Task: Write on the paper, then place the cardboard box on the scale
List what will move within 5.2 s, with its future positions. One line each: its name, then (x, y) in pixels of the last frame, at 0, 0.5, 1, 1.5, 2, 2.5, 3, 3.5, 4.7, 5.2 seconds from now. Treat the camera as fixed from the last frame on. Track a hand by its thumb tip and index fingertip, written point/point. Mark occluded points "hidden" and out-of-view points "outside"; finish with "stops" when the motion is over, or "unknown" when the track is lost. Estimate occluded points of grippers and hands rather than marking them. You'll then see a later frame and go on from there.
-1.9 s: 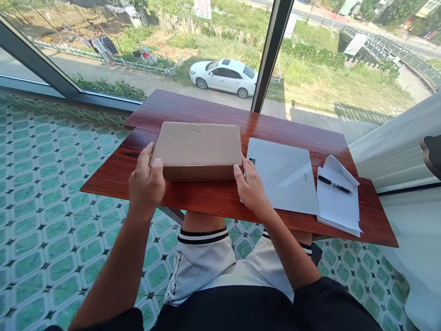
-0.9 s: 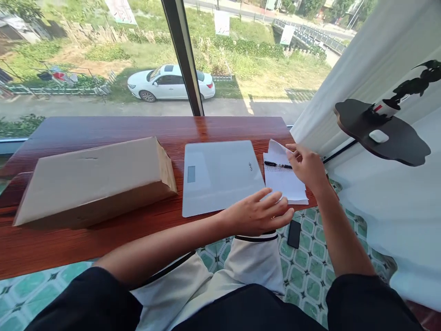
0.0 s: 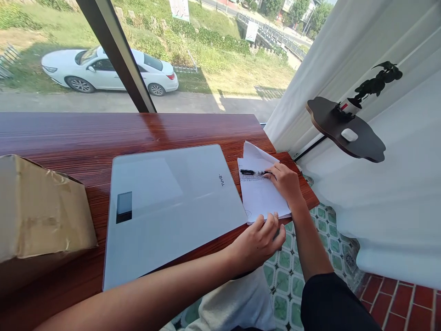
black pen: (256, 173) (293, 177) (292, 179) (288, 175) (289, 175) (290, 174) (290, 173) (300, 175) (263, 167) (264, 167)
left hand: (274, 240)/(281, 226) (272, 239)/(276, 226) (273, 239)/(276, 226) (273, 238)/(276, 225) (272, 237)/(276, 225) (273, 236)/(276, 225) (273, 236)/(276, 225) (273, 236)/(276, 225) (274, 251)/(285, 242) (219, 261)/(234, 253)
right hand: (265, 174)/(266, 172) (281, 167)/(286, 172) (265, 173)/(273, 180) (269, 168)/(272, 179) (269, 169)/(271, 179) (270, 168)/(271, 178) (270, 169)/(272, 178) (283, 162)/(281, 172) (274, 171)/(272, 163) (277, 168)/(277, 163)

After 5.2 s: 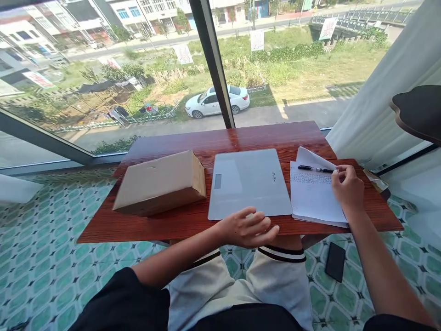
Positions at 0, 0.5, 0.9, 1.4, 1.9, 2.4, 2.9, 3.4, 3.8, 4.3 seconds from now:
brown cardboard box: (161, 183) (161, 183) (161, 183) (161, 183) (161, 183) (160, 183) (152, 178) (172, 165) (213, 158) (243, 159)
left hand: (264, 231)/(276, 230) (185, 221)/(192, 215) (184, 222)/(188, 218) (123, 223)/(110, 212) (124, 202)/(115, 189) (130, 198)/(130, 188) (119, 196)/(115, 185) (137, 181)/(132, 167) (180, 171)/(176, 158) (213, 169)/(208, 156)
right hand: (335, 173)/(337, 169) (342, 173)/(343, 173) (348, 170)/(348, 172) (236, 172)/(238, 170) (176, 195)/(204, 162) (180, 192)/(190, 167) (175, 188)/(188, 160) (202, 177)/(212, 148) (240, 173)/(250, 147) (277, 169)/(279, 148)

